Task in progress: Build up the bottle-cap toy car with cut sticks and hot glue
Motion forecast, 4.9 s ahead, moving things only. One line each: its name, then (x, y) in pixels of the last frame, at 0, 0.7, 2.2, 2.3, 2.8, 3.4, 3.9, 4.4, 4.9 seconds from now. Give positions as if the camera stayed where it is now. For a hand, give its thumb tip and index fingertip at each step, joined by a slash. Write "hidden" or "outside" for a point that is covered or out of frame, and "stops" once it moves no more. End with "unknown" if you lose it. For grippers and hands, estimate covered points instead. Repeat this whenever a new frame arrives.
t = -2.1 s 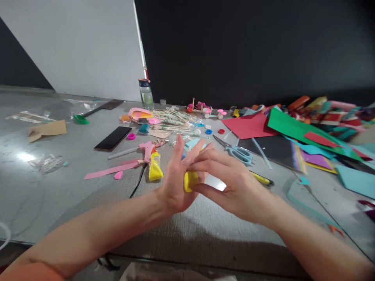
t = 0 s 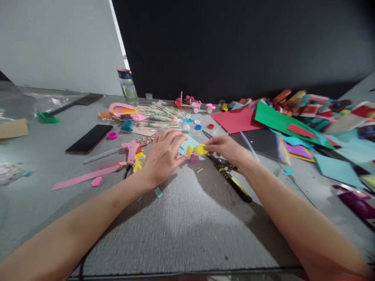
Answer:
flat yellow clay disc: (201, 149) (198, 151) hidden hidden (197, 151) (191, 151) stops
left hand: (190, 156)/(190, 140) (191, 161)/(194, 151) (185, 150)/(187, 141) (185, 150)/(187, 141) (182, 150)/(186, 139) (186, 153)/(187, 152) (185, 152)/(187, 153) (185, 153)/(187, 155) (185, 154)/(187, 150)
right hand: (202, 147)/(206, 149) (200, 147)/(203, 151) (192, 165)/(187, 146) (191, 166)/(187, 146) (193, 151)/(185, 143) (191, 152)/(187, 151) (190, 155)/(185, 152) (196, 151)/(187, 149) (194, 151)/(188, 151)

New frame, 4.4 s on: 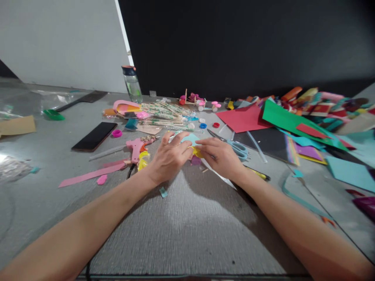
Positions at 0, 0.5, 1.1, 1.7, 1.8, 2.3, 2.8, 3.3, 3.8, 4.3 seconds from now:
bottle-cap toy car: (194, 159) (193, 158) (194, 159) (194, 159) (194, 159) (191, 156) (185, 156) (187, 155) stops
left hand: (191, 153)/(193, 154) (191, 153)/(193, 150) (191, 153)/(194, 153) (191, 155)/(194, 152) (191, 155)/(193, 153) (189, 148)/(189, 137) (177, 158)/(179, 148) (179, 157)/(180, 153) stops
right hand: (202, 151)/(192, 148) (200, 151)/(193, 150) (200, 151)/(193, 154) (204, 149)/(199, 149) (202, 151)/(198, 152) (207, 150)/(199, 143) (202, 171)/(193, 152) (209, 163)/(202, 148) (200, 158)/(197, 148) (201, 157)/(198, 148)

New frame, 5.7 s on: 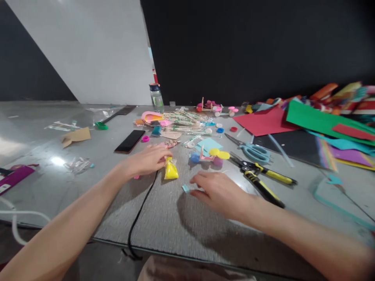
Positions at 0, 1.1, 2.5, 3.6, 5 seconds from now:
plastic bag of yellow clay: (171, 169) (186, 169) (182, 175) stops
left hand: (166, 162)/(173, 159) (179, 168)/(177, 166) (181, 175)/(179, 174) (175, 174)/(174, 176) (180, 177)/(179, 174)
right hand: (193, 191)/(193, 186) (193, 175)/(192, 171) (188, 177)/(187, 176) (191, 176)/(190, 176) (186, 178)/(186, 178)

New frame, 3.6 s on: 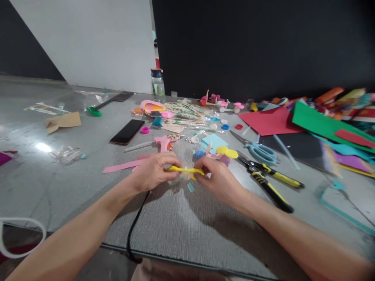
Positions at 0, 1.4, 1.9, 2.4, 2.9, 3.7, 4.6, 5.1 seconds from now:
plastic bag of yellow clay: (189, 171) (189, 174) (194, 170) (196, 178) (192, 184) (194, 191) (185, 118) (185, 118)
small yellow clay lump: hidden (179, 169) (155, 155) (168, 166) (169, 166) (172, 172) (151, 153) (155, 155)
left hand: (180, 171)/(180, 173) (186, 174)/(185, 171) (164, 147)/(162, 150) (182, 174)/(182, 172) (185, 173)/(179, 175) (186, 178)/(182, 181) (156, 139)/(161, 145) (160, 145)/(160, 146)
right hand: (198, 174)/(196, 174) (193, 175)/(193, 176) (190, 171)/(189, 168) (192, 174)/(192, 181) (192, 171)/(191, 176) (187, 175)/(188, 180) (185, 108)/(186, 114) (177, 112)/(177, 113)

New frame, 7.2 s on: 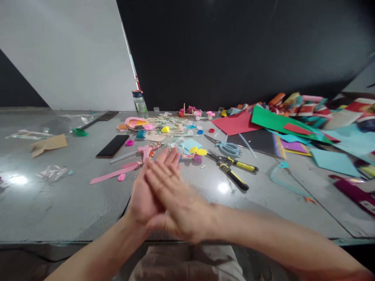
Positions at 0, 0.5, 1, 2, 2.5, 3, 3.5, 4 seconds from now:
right hand: (137, 205)/(142, 158) (153, 161)/(162, 123) (153, 185)/(156, 146) (200, 153)/(193, 149) (198, 153)/(190, 149) (197, 159)/(189, 149) (199, 143)/(196, 143) (192, 148)/(194, 150)

